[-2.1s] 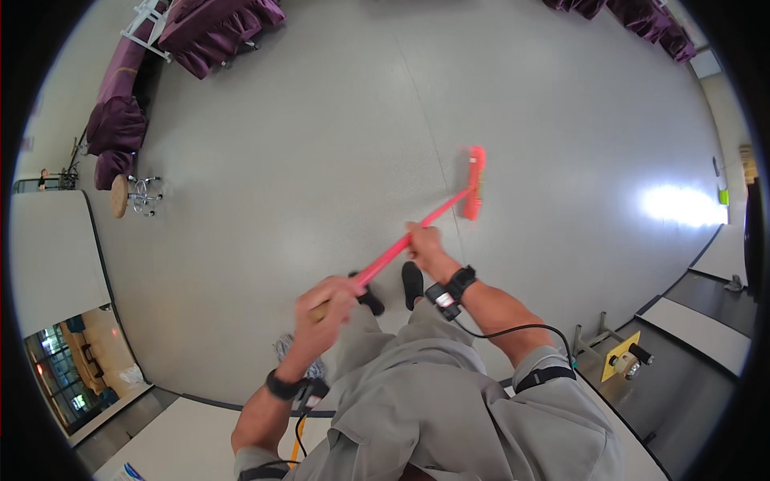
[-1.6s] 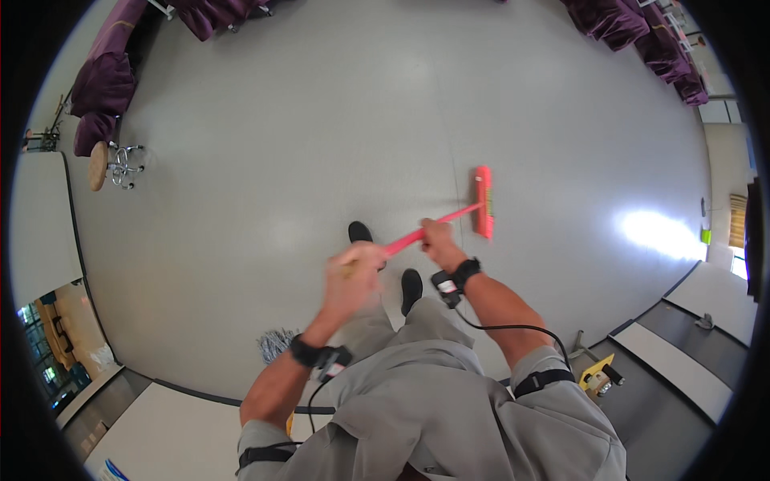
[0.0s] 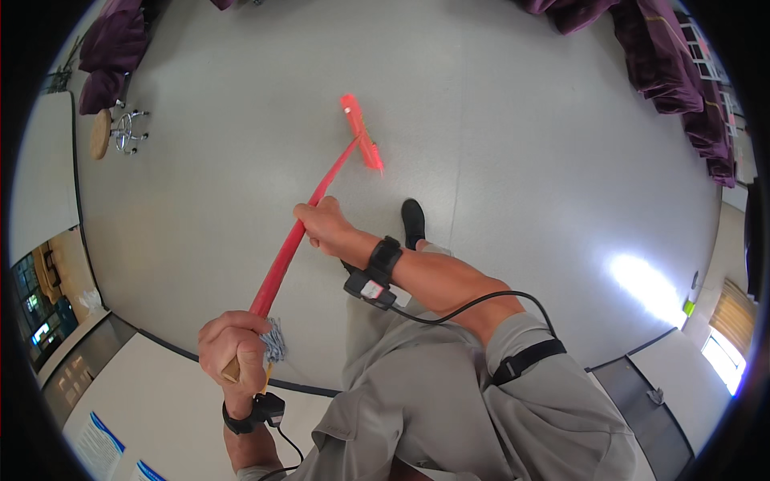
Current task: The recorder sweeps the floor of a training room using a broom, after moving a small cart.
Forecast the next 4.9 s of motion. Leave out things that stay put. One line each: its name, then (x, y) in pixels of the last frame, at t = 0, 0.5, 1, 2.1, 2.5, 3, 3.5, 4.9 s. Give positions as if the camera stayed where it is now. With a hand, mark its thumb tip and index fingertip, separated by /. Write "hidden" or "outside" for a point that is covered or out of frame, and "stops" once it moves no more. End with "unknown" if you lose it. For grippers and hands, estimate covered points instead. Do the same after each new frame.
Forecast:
red broom: (316, 197) (349, 269) (200, 280) (378, 74) (301, 30) (335, 78) (152, 66) outside
left hand: (250, 330)/(255, 346) (295, 314)/(302, 320) (179, 403)/(188, 409) (329, 32)/(333, 54) (248, 15)/(236, 46) (269, 80)/(276, 89) (86, 106)/(88, 134) outside
right hand: (300, 208)/(311, 216) (362, 241)/(368, 246) (206, 274)/(215, 282) (370, 90)/(379, 94) (299, 54)/(315, 57) (355, 86)/(362, 88) (160, 103)/(167, 102) (351, 11)/(361, 15)

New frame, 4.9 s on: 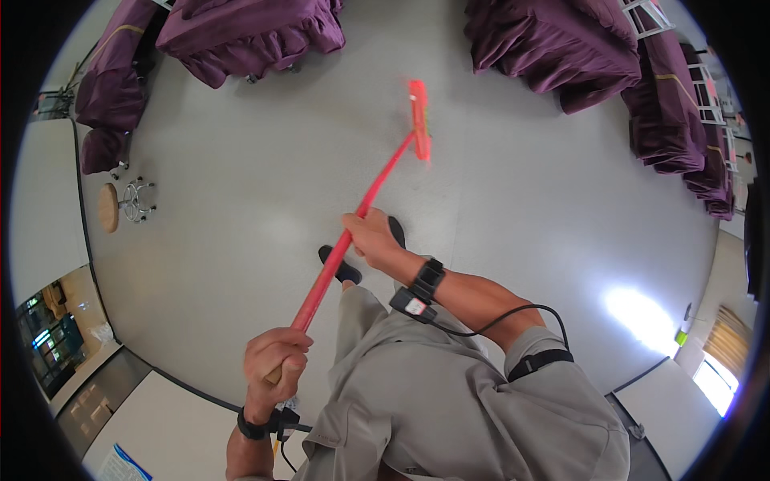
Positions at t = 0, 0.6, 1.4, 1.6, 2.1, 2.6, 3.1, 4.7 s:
red broom: (362, 208) (362, 196) (309, 213) (244, 207) (373, 195) (483, 231) (533, 161) (485, 127)
left hand: (305, 348)/(299, 353) (327, 319)/(318, 324) (248, 319)/(256, 329) (220, 330)/(218, 343) (271, 296)/(276, 301) (458, 224)/(460, 233) (541, 136)/(541, 144) (477, 106)/(476, 113)
right hand: (346, 217)/(356, 227) (349, 205)/(356, 217) (299, 226)/(309, 233) (237, 226)/(251, 231) (351, 198)/(356, 211) (484, 218)/(485, 226) (523, 167)/(526, 173) (479, 131)/(483, 136)

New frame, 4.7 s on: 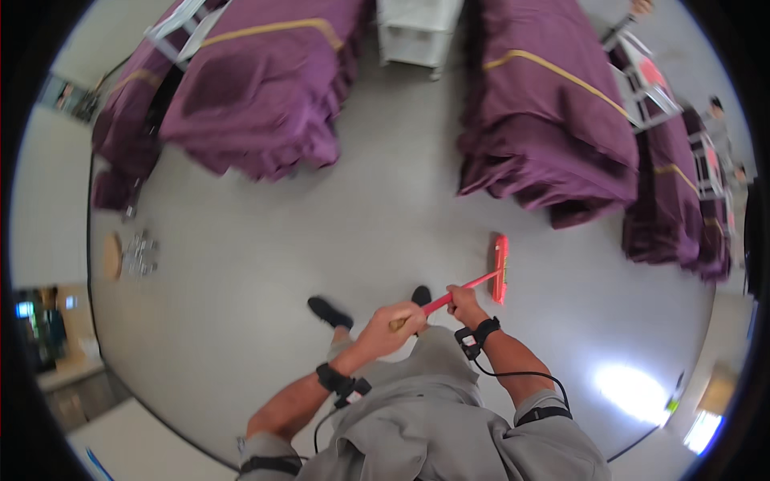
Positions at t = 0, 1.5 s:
red broom: (443, 301) (251, 243)
left hand: (420, 314)/(420, 318) (204, 259)/(212, 265)
right hand: (447, 284)/(451, 289) (279, 230)/(283, 231)

